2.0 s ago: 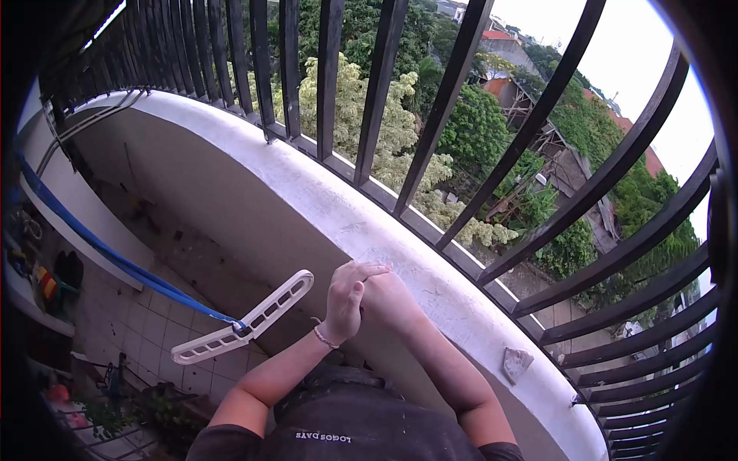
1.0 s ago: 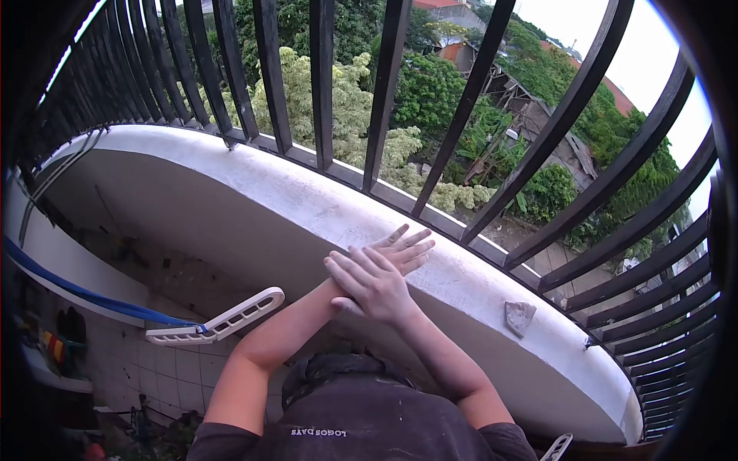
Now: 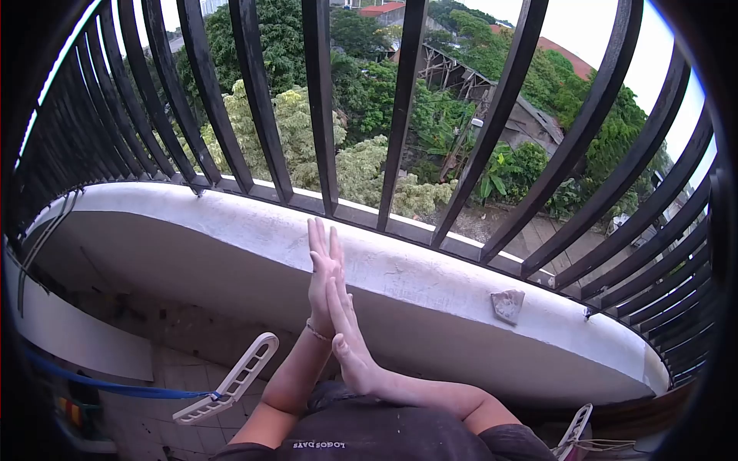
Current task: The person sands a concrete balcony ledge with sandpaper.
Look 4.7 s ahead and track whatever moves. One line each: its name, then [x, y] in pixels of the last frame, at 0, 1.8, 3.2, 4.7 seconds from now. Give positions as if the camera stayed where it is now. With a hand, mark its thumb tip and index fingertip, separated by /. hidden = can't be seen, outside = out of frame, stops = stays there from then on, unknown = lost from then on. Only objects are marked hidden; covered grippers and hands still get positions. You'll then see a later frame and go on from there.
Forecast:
left hand: [340, 275]/[345, 239] [462, 368]/[489, 317] [492, 409]/[476, 397] [514, 282]/[545, 303]
right hand: [351, 323]/[347, 259] [482, 279]/[477, 254] [396, 317]/[395, 306] [558, 382]/[557, 390]

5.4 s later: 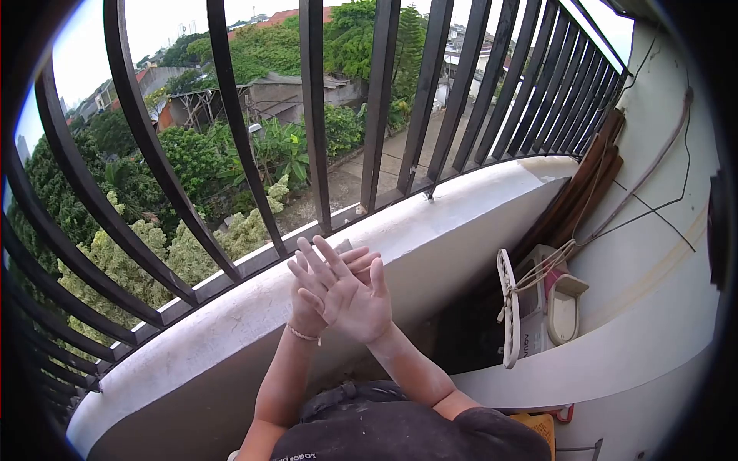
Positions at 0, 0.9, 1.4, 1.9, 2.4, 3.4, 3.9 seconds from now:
left hand: [290, 254]/[353, 246] [316, 267]/[378, 266] [358, 277]/[402, 285] [395, 296]/[419, 289] [392, 289]/[427, 287] [343, 243]/[396, 227] [362, 231]/[394, 206]
right hand: [380, 252]/[318, 238] [368, 231]/[304, 209] [383, 217]/[320, 188] [405, 211]/[355, 176] [432, 206]/[390, 163] [454, 226]/[429, 167] [398, 241]/[417, 193]

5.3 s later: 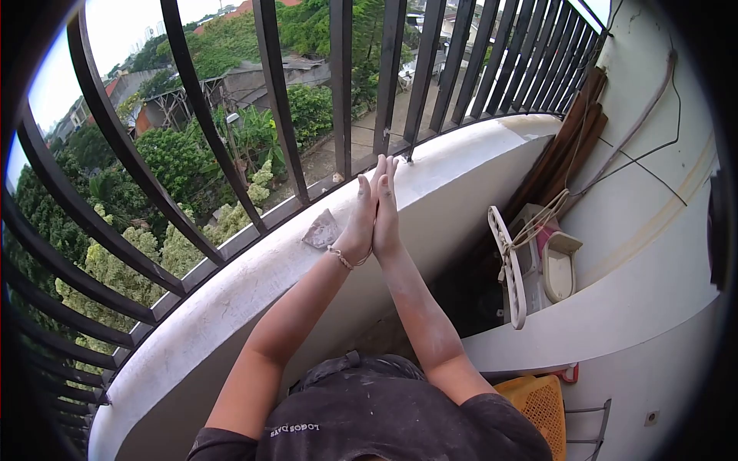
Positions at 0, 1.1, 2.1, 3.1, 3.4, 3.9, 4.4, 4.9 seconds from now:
left hand: [360, 175]/[379, 164] [350, 209]/[374, 197] [365, 218]/[402, 230] [414, 286]/[420, 254] [416, 298]/[430, 266] [405, 297]/[415, 286] [370, 239]/[380, 210] [378, 240]/[381, 215]
right hand: [386, 177]/[394, 157] [361, 202]/[362, 186] [376, 225]/[349, 221] [361, 268]/[358, 251] [356, 283]/[355, 255] [372, 281]/[375, 257] [405, 237]/[389, 219] [402, 230]/[394, 214]

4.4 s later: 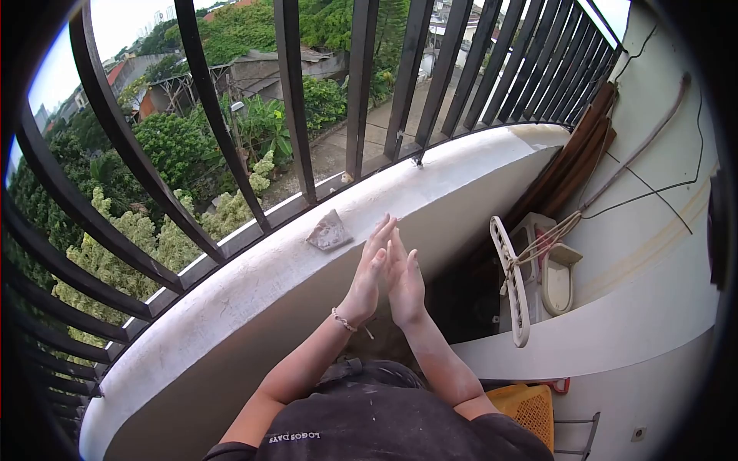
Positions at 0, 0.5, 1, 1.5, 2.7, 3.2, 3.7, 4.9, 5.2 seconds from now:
folded gray sandpaper: [329, 233] [329, 233] [329, 233] [329, 233] [329, 233] [322, 228] [367, 228] [419, 239] [358, 248]
left hand: [380, 249]/[390, 218] [388, 250]/[390, 222] [318, 223]/[338, 207] [359, 235]/[371, 225] [388, 282]/[391, 262] [223, 302]/[216, 283] [221, 282]/[223, 281] [332, 276]/[326, 241] [239, 314]/[222, 287]
right hand: [415, 247]/[398, 226] [411, 239]/[403, 221] [456, 234]/[438, 219] [411, 238]/[402, 223] [409, 227]/[406, 224] [317, 235]/[341, 215] [368, 226]/[381, 214] [428, 241]/[433, 234] [364, 254]/[368, 252]

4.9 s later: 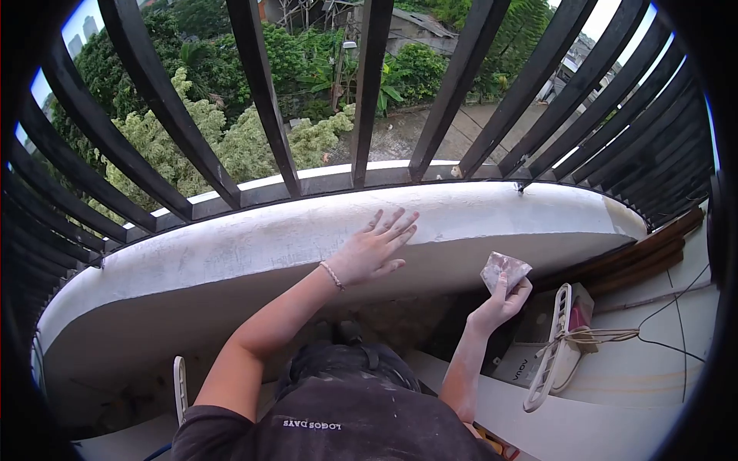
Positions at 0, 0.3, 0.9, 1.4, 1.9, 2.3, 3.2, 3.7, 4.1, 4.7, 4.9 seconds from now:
folded gray sandpaper: [504, 273] [444, 253] [233, 252] [207, 231] [200, 244] [178, 238] [235, 217] [308, 201] [385, 192] [414, 203] [417, 220]
left hand: [403, 263]/[413, 225] [288, 256]/[282, 220] [197, 263]/[178, 242] [197, 262]/[176, 242] [197, 241]/[185, 232] [180, 234]/[174, 236] [183, 237]/[172, 239] [179, 238]/[173, 242] [177, 239]/[166, 224] [274, 207]/[259, 181] [327, 202]/[310, 174]
right hand: [505, 275]/[513, 271] [444, 257]/[448, 257] [243, 269]/[250, 240] [220, 243]/[228, 220] [228, 259]/[218, 227] [179, 239]/[174, 212] [243, 226]/[243, 193] [310, 208]/[321, 182] [378, 202]/[389, 200] [402, 224]/[405, 198] [399, 241]/[400, 212]

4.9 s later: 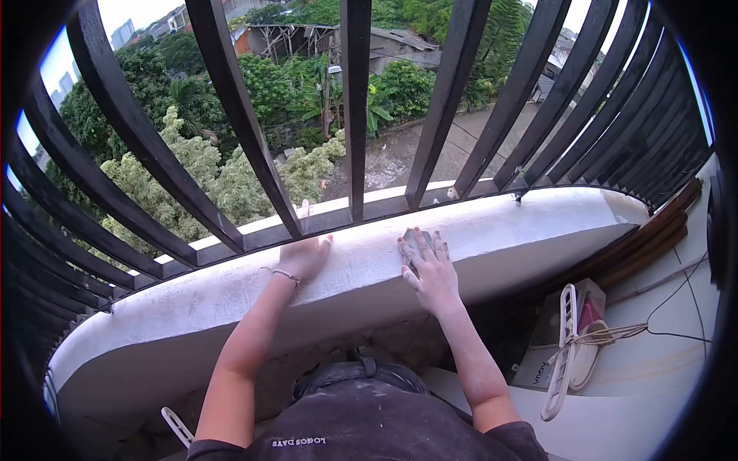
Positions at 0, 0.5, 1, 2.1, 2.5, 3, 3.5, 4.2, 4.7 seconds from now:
folded gray sandpaper: [417, 249] [392, 225] [381, 223] [326, 236] [337, 228] [301, 247] [309, 245] [351, 228] [428, 283]
left hand: [328, 237]/[309, 211] [371, 238]/[355, 230] [253, 232]/[247, 228] [248, 230]/[249, 228] [254, 246]/[269, 241] [258, 283]/[243, 259] [254, 278]/[240, 255] [253, 277]/[238, 254] [353, 255]/[328, 228]
right hand: [403, 268]/[401, 240] [383, 230]/[390, 221] [368, 234]/[376, 218] [335, 253]/[327, 237] [336, 247]/[324, 230] [303, 263]/[288, 243] [309, 260]/[296, 237] [355, 239]/[343, 220] [427, 294]/[434, 298]

